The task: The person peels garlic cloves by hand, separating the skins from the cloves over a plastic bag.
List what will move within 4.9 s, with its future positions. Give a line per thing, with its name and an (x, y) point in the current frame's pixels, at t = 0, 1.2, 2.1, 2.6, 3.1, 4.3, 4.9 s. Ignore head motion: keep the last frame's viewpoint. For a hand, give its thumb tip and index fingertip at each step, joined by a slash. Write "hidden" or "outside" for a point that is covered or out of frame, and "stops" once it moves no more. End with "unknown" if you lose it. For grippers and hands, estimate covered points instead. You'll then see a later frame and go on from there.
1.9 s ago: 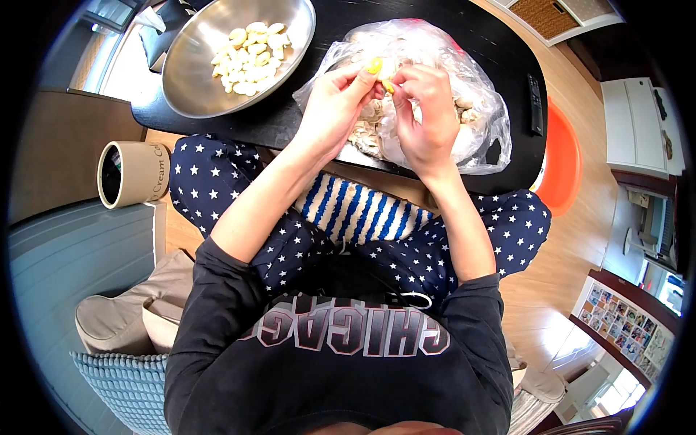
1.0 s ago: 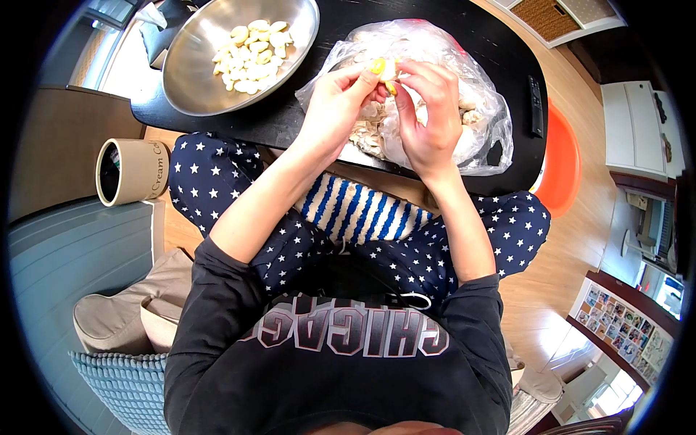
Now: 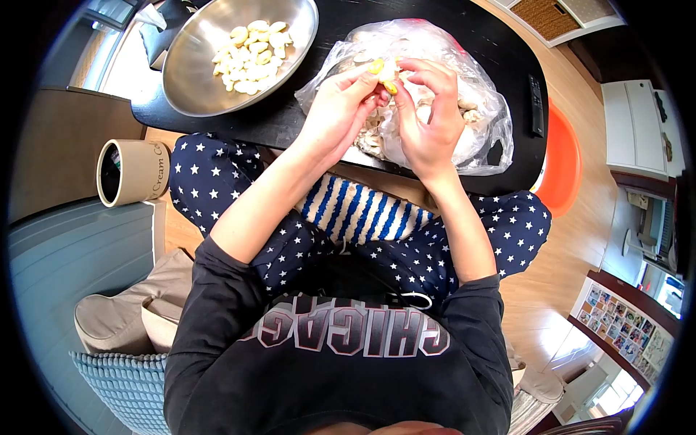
garlic clove: (387, 71) (392, 77) (391, 75) (390, 74) (378, 68) (380, 62) (369, 60)
left hand: (374, 73)/(392, 72) (380, 79)/(398, 77) (375, 77)/(394, 78) (377, 78)/(396, 79) (362, 68)/(383, 64) (363, 65)/(375, 54) (351, 58)/(371, 58)
right hand: (394, 86)/(410, 74) (403, 83)/(408, 69) (400, 89)/(407, 79) (398, 87)/(405, 76) (385, 99)/(388, 90) (397, 83)/(399, 68) (410, 89)/(409, 83)

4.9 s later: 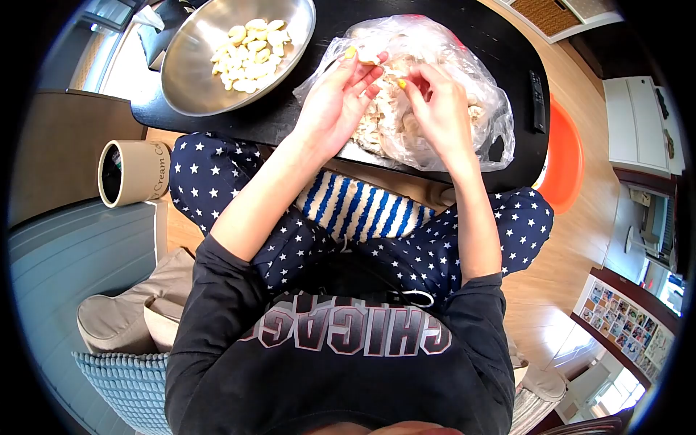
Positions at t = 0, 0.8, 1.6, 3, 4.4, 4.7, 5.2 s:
garlic clove: (367, 57) (400, 77) (384, 71) (387, 68) (387, 71) (388, 73) (385, 62)
left hand: (348, 55)/(369, 54) (393, 75)/(401, 76) (372, 64)/(387, 62) (373, 59)/(395, 70) (377, 73)/(396, 66) (379, 74)/(397, 67) (368, 60)/(391, 57)
right hand: (409, 85)/(408, 79) (404, 79)/(407, 82) (401, 75)/(403, 62) (400, 80)/(406, 69) (399, 81)/(405, 71) (400, 82)/(407, 72) (393, 81)/(400, 73)

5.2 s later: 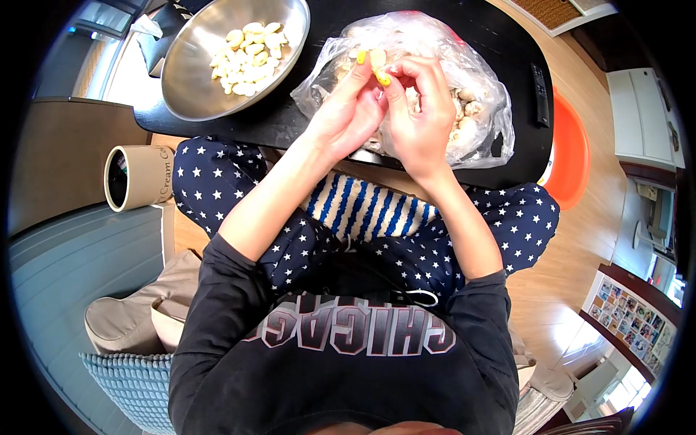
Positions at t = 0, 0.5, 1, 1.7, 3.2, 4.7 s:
garlic clove: (377, 60) (374, 56) (373, 61) (368, 50) hidden hidden
left hand: (361, 59)/(385, 54) (355, 54)/(378, 57) (358, 55)/(376, 62) (355, 46)/(387, 47) (376, 85)/(369, 81) (387, 83)/(393, 66)
right hand: (386, 78)/(393, 70) (406, 67)/(410, 51) (395, 78)/(396, 67) (417, 76)/(408, 60) (438, 67)/(432, 59) (438, 102)/(428, 72)

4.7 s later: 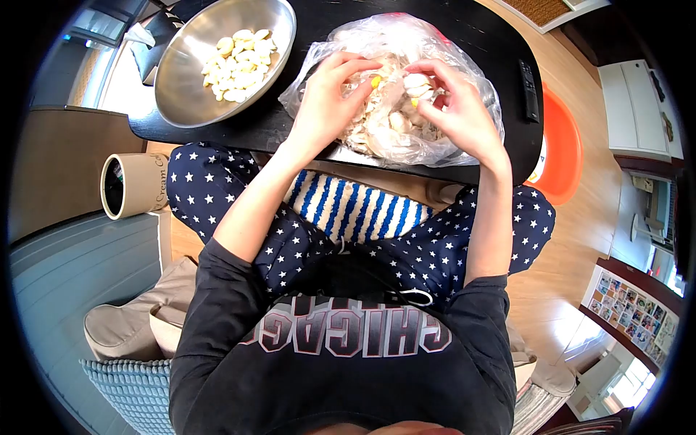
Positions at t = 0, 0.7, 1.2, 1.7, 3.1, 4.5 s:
garlic clove: (415, 80) (380, 72) (398, 66) (428, 58) (375, 69) (331, 53)
unpeeled white garlic clove: (419, 90) (372, 77) (376, 73) (390, 94) hidden hidden
left hand: (372, 84)/(377, 68) (370, 70)/(378, 73) (376, 89)/(380, 70) (391, 112)/(395, 86) (369, 75)/(375, 61) (320, 54)/(331, 51)
right hand: (422, 101)/(412, 71) (376, 85)/(378, 66) (406, 62)/(389, 60) (438, 59)/(421, 54) (386, 71)/(387, 60) (399, 64)/(406, 59)

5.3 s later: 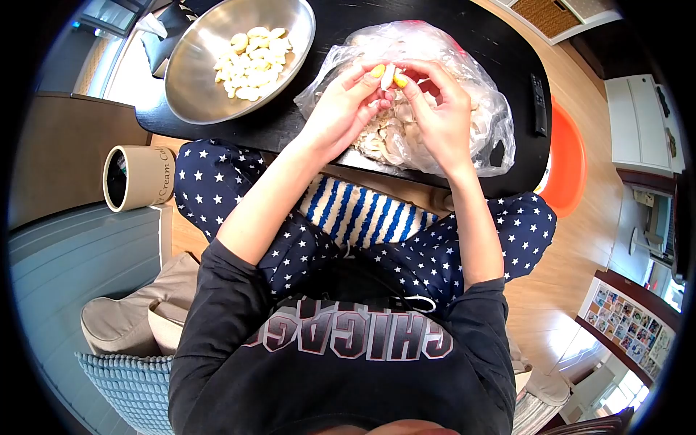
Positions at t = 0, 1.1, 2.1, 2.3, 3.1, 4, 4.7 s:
garlic clove: (388, 76) (396, 74) (366, 70) (367, 70) (390, 74) stops
left hand: (375, 71)/(391, 65) (386, 78)/(399, 72) (355, 67)/(360, 60) (353, 67)/(354, 60) (382, 80)/(377, 62) (371, 73)/(376, 65) (383, 83)/(380, 66)
right hand: (403, 80)/(400, 65) (409, 85)/(410, 76) (389, 97)/(389, 88) (393, 91)/(394, 82) (402, 84)/(405, 75) (399, 86)/(409, 75) (410, 82)/(413, 74)

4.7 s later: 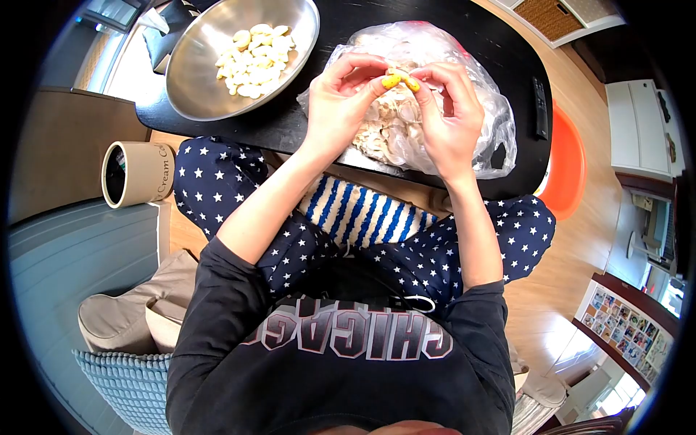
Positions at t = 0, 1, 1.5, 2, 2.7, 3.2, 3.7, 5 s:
garlic clove: (398, 75) (400, 77) (394, 74) (378, 69) (404, 78) (400, 72) (407, 81) (396, 68)
left hand: (388, 84)/(385, 66) (389, 82)/(389, 66) (382, 71)/(380, 60) (368, 57)/(370, 42) (390, 83)/(391, 73) (389, 80)/(386, 68) (392, 89)/(391, 78) (392, 76)/(394, 50)
right hand: (415, 83)/(418, 75) (414, 87)/(419, 76) (411, 90)/(411, 81) (416, 86)/(413, 75) (414, 96)/(413, 88) (421, 78)/(420, 72) (413, 92)/(420, 84) (409, 84)/(409, 73)

